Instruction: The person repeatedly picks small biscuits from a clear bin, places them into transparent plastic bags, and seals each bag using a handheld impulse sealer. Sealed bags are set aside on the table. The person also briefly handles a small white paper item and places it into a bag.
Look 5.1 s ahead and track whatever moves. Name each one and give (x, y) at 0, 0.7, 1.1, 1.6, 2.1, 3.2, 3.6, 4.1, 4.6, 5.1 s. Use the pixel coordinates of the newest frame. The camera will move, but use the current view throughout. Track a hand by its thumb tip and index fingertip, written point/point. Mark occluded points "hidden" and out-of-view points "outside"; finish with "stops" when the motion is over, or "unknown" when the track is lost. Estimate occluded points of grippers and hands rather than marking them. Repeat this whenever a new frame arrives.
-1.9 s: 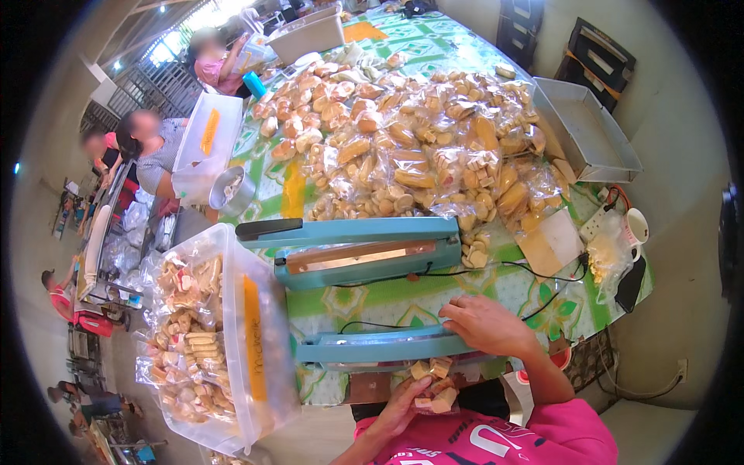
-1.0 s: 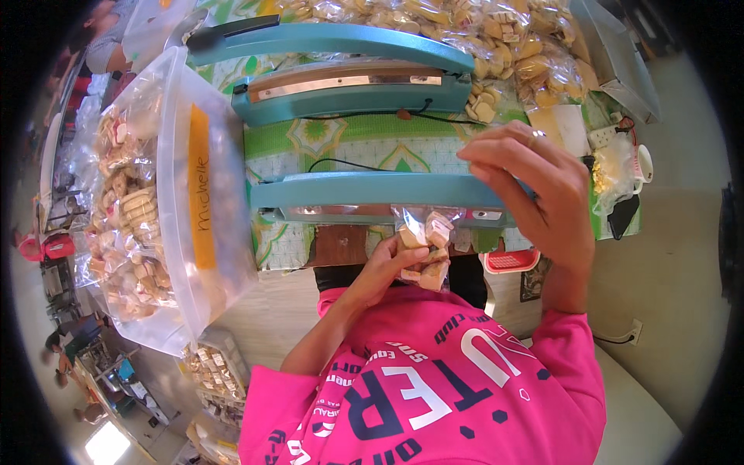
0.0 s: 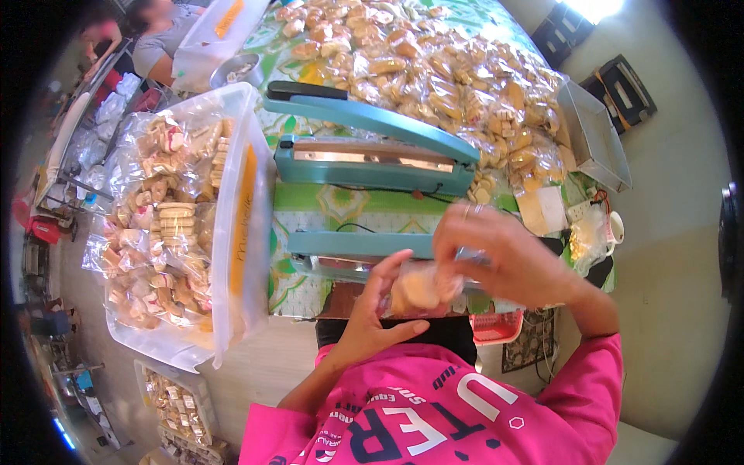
teal impulse sealer: (401, 253) (401, 253) (401, 253) (401, 253) (401, 253) (401, 253) (401, 253) (406, 265) (398, 264) (388, 265)
clear bag of biscuit sticks: hidden (171, 245) (144, 239) (417, 300) (403, 273) (432, 302) (429, 320) (429, 306) (424, 311) (419, 309)
left hand: (426, 324)/(406, 253) (137, 226)/(125, 225) (96, 212)/(93, 214) (394, 324)/(407, 318) (364, 254)/(380, 214) (433, 319)/(434, 289) (432, 319)/(430, 309) (428, 297)/(430, 294) (423, 302)/(423, 299) (421, 304)/(423, 304)
right hand: (452, 266)/(454, 260) (574, 127)/(577, 129) (579, 165)/(581, 163) (424, 336)/(421, 283) (422, 300)/(433, 275) (494, 293)/(510, 282) (497, 208)/(504, 189) (478, 235)/(480, 213) (473, 244)/(474, 230) (470, 246)/(469, 235)

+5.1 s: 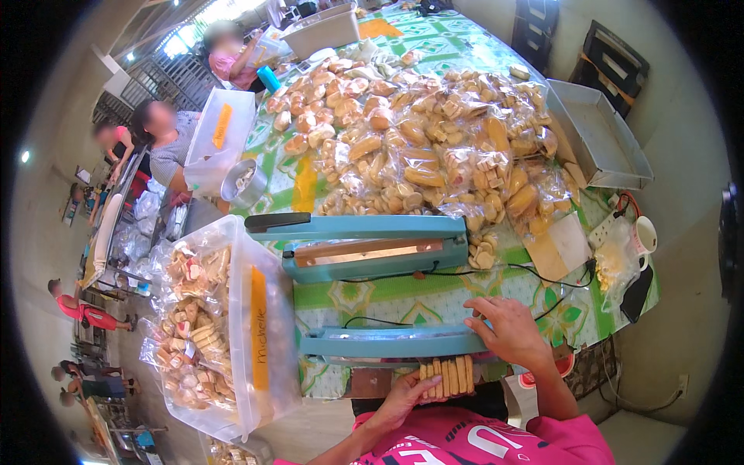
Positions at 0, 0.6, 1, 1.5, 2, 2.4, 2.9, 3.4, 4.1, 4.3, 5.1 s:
clear bag of biscuit sticks: (446, 375) (448, 376) (453, 375) (451, 381) (478, 255) (456, 131) stops
clear bag of pink-filled biscuit pieces: hidden hidden hidden hidden (187, 270) (187, 270) (184, 270) (283, 390) (407, 395) (407, 363) (423, 419)
left hand: (435, 377)/(442, 375) (436, 375)/(443, 377) (439, 372)/(444, 373) (430, 393)/(433, 389) (376, 397)/(375, 364) (165, 350)/(157, 336) (162, 279)/(156, 278) (232, 377)/(228, 372) (371, 419)/(355, 419) (367, 374)/(352, 376) (425, 450)/(439, 395)
right hand: (469, 322)/(471, 308) (470, 321)/(470, 310) (478, 312)/(481, 301) (447, 357)/(445, 340) (471, 257)/(468, 238) (541, 178)/(543, 179) (533, 267)/(535, 249) (464, 380)/(453, 355) (448, 408)/(452, 404) (439, 361)/(449, 355) (431, 430)/(422, 425)

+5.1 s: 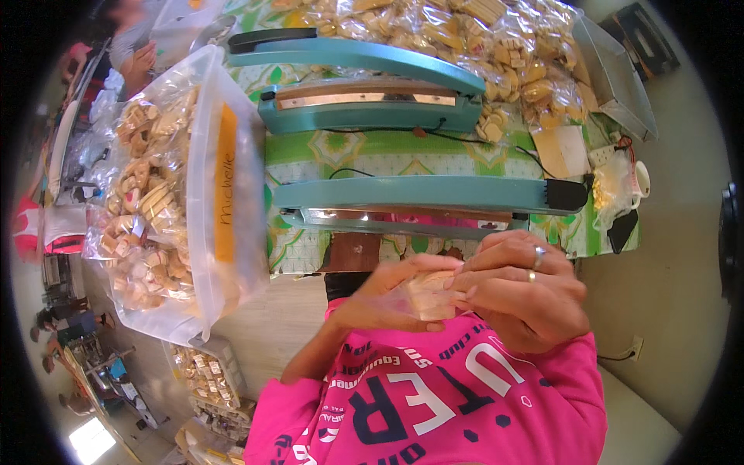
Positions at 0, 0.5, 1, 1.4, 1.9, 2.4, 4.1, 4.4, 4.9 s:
teal impulse sealer: (416, 205) (416, 205) (416, 205) (410, 205) (403, 201) (399, 202) (410, 203) stops
clear bag of pink-filled biscuit pieces: (430, 296) (434, 256) (436, 256) (438, 259) (437, 264) (432, 260) (435, 260) (421, 269) hidden
left hand: (431, 339)/(449, 266) (434, 261)/(440, 255) (435, 247)/(443, 250) (434, 251)/(439, 253) (432, 254)/(445, 257) (428, 253)/(440, 258) (434, 261)/(439, 252) (435, 304)/(437, 261) (335, 297)/(318, 241)
right hand: (468, 302)/(471, 290) (466, 215)/(466, 203) (561, 114)/(546, 109) (489, 178)/(489, 177) (482, 188)/(482, 191) (477, 192)/(475, 193) (515, 150)/(524, 131) (454, 256)/(446, 234) (626, 9)/outside

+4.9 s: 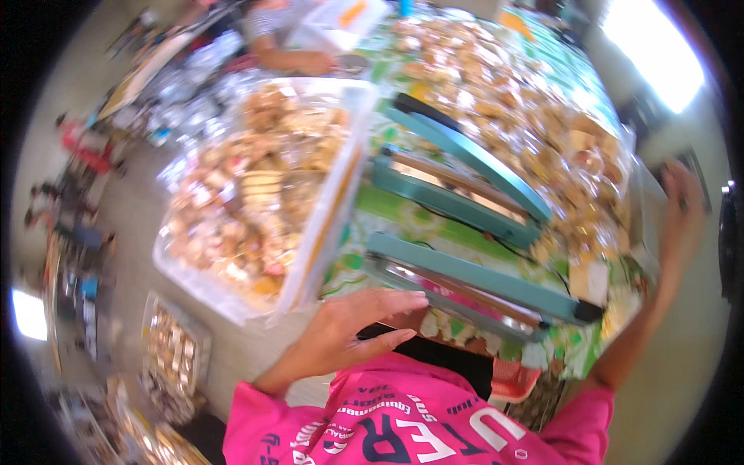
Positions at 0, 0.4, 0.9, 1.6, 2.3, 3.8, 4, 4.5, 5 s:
teal impulse sealer: (471, 288) (471, 288) (471, 288) (471, 288) (471, 288) (454, 293) (453, 293) (450, 288) (445, 290)
clear bag of pink-filled biscuit pieces: (270, 110) (270, 110) (260, 99) (469, 336) (459, 365) (458, 347) stops
left hand: (405, 337)/(423, 289) (239, 93)/(231, 76) (252, 61)/(254, 55) (464, 359)/(469, 358) (447, 388)/(476, 325) (463, 334)/(465, 335) (462, 337)/(464, 335) (458, 337)/(460, 337) (458, 335)/(458, 337)
right hand: (672, 174)/(673, 163) (636, 232)/(636, 231) (602, 295)/(610, 285) (527, 363)/(543, 335) (487, 389)/(501, 384) (526, 297)/(525, 292) (525, 301)/(524, 296) (522, 299)/(520, 297) (520, 302)/(517, 297)

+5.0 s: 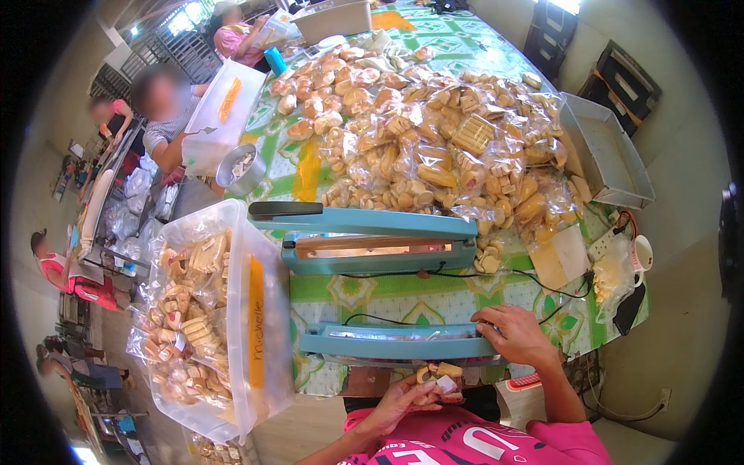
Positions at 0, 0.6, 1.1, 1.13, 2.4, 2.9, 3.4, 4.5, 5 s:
clear bag of pink-filled biscuit pieces: (439, 382) (440, 378) (415, 395) (412, 397) hidden hidden hidden hidden hidden
clear bag of pink-filled biscuit pieces: hidden hidden hidden hidden (180, 250) (164, 244) (358, 412) (411, 398) (425, 386)
left hand: (429, 382)/(437, 378) (432, 379)/(439, 371) (415, 412)/(423, 386) (413, 416)/(420, 387) (143, 221)/(143, 221) (144, 225)/(138, 229) (325, 424)/(321, 420) (384, 425)/(388, 424) (387, 410)/(390, 406)
right hand: (479, 328)/(478, 321) (488, 319)/(491, 308) (431, 395)/(431, 378) (430, 397)/(430, 381) (532, 286)/(534, 283) (517, 313)/(521, 305) (396, 416)/(359, 397) (447, 409)/(434, 401) (454, 394)/(442, 388)

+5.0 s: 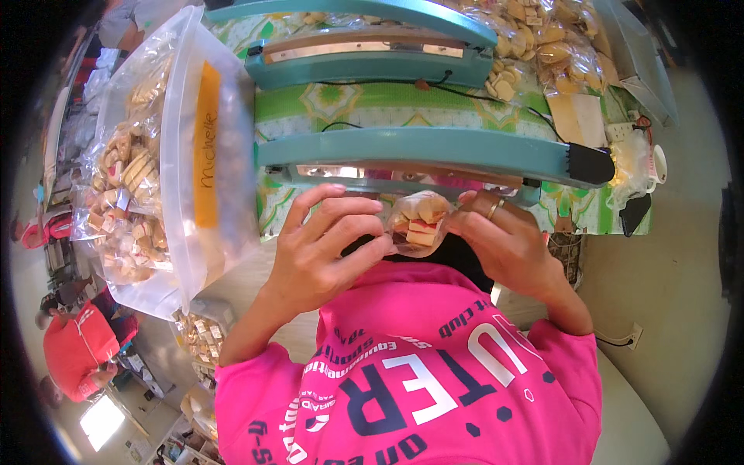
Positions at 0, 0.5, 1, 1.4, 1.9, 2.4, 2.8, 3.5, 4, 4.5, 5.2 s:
clear bag of pink-filled biscuit pieces: (418, 223) (422, 226) (412, 219) (411, 218) (413, 216) (414, 221) (403, 217) (403, 218) (418, 229) (427, 237) (430, 239)
left hand: (374, 248)/(378, 241) (381, 245)/(385, 236) (364, 242)/(366, 234) (373, 239)/(375, 231) (379, 227)/(376, 223) (393, 243)/(394, 232) (395, 240)/(394, 228) (404, 247)/(396, 197) (425, 273)/(427, 209) (427, 262)/(439, 208) (427, 267)/(437, 210)
right hand: (462, 233)/(449, 221) (461, 237)/(447, 221) (462, 245)/(454, 232) (450, 243)/(442, 228) (439, 228)/(452, 223) (440, 236)/(440, 229) (414, 245)/(415, 222) (421, 226)/(421, 216) (462, 215)/(453, 204) (448, 246)/(457, 221) (452, 241)/(449, 213)

